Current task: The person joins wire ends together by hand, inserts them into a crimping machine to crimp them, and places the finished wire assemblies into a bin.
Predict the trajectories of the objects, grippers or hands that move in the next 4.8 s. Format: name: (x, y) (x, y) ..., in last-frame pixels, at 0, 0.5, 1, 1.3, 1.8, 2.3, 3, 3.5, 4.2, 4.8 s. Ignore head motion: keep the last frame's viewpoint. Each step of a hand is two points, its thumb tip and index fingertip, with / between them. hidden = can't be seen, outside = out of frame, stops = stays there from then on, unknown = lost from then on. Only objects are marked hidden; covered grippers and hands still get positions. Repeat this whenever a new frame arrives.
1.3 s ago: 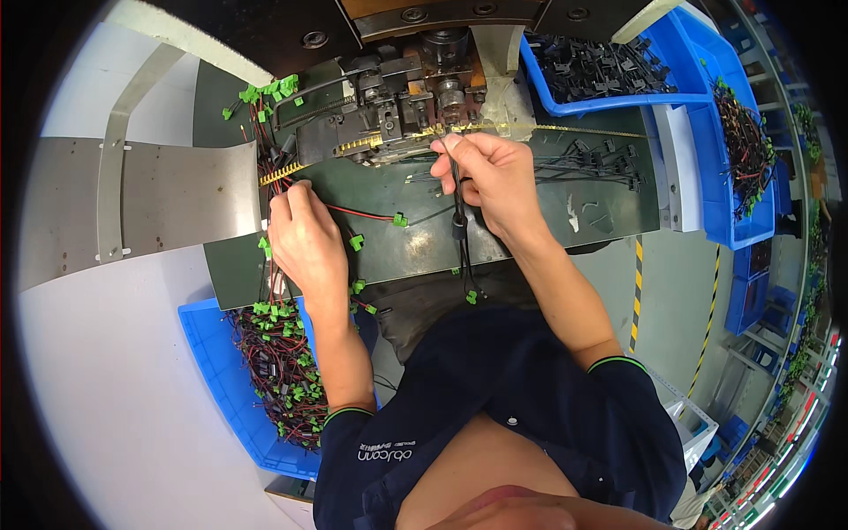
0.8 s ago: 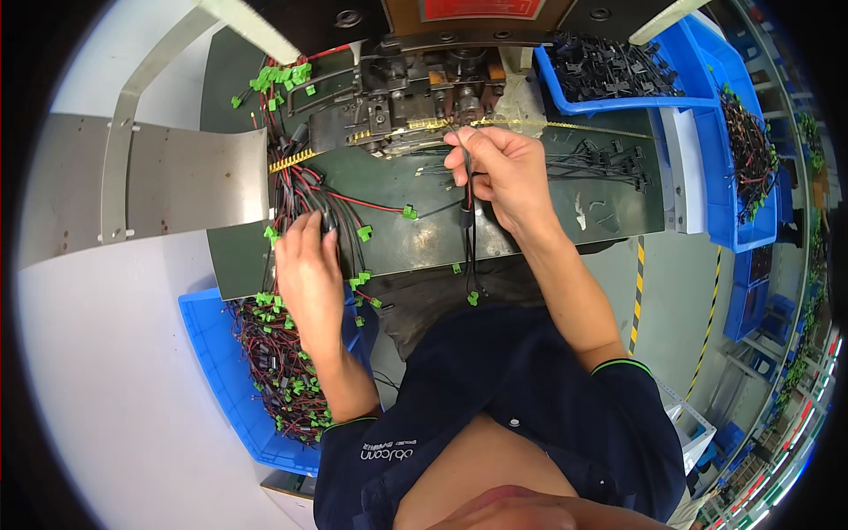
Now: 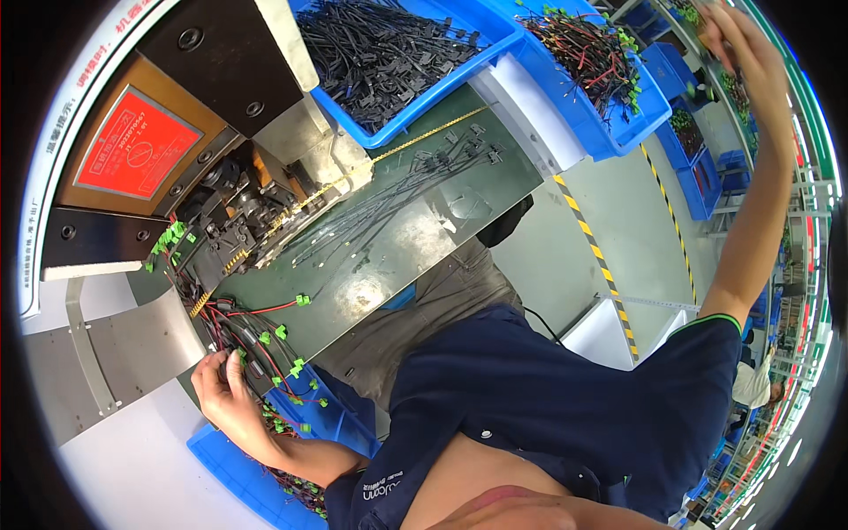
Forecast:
red and black wire harness with green connectors: (238, 363) (233, 461) (315, 390) (336, 328) (342, 315) (338, 322) (332, 322) (338, 321) (339, 327) (343, 325)
thin black wire with black plug: hidden hidden (369, 237) (433, 30) (334, 294) (325, 308) (320, 316) (323, 312) (326, 322) (326, 322)
left hand: (233, 357)/(225, 358) (213, 469)/(217, 453) (292, 387)/(283, 383) (301, 318)/(298, 309) (299, 309)/(301, 300) (300, 323)/(298, 313) (304, 323)/(296, 321) (313, 324)/(303, 317) stops
right hand: (714, 19)/(701, 17) (389, 236)/(380, 229) (350, 226)/(332, 215) (441, 56)/(413, 54) (351, 303)/(347, 300) (343, 318)/(339, 312) (334, 321)/(328, 316) (338, 315)/(331, 312) (344, 321)/(336, 315) (337, 321)/(330, 316)

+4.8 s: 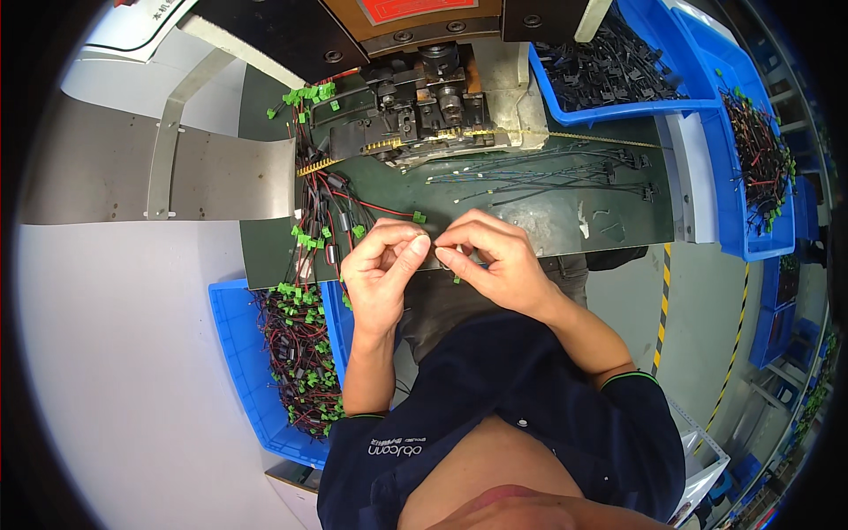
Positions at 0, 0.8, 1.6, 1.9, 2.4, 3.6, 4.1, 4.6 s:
red and black wire harness with green connectors: (450, 260) (458, 261) (465, 264) (482, 248) (478, 225) (674, 283) hidden hidden
thin black wire with black plug: (436, 248) (450, 230) (464, 222) (477, 228) (476, 198) (676, 297) hidden hidden
red and black wire harness with green connectors: hidden hidden hidden hidden (324, 267) (344, 316) (456, 266) (421, 265)
left hand: (420, 243)/(417, 233) (429, 236)/(430, 226) (435, 240)/(438, 229) (350, 240)/(343, 236) (331, 262)/(318, 251) (344, 331)/(353, 322) (409, 233)/(418, 216) (393, 255)/(399, 249)
right hand: (446, 253)/(443, 244) (446, 243)/(443, 253) (456, 236)/(448, 242) (473, 210)/(464, 221) (470, 151)/(458, 158) (721, 247)/(704, 262) (753, 158)/(749, 138) (500, 191)/(501, 182)

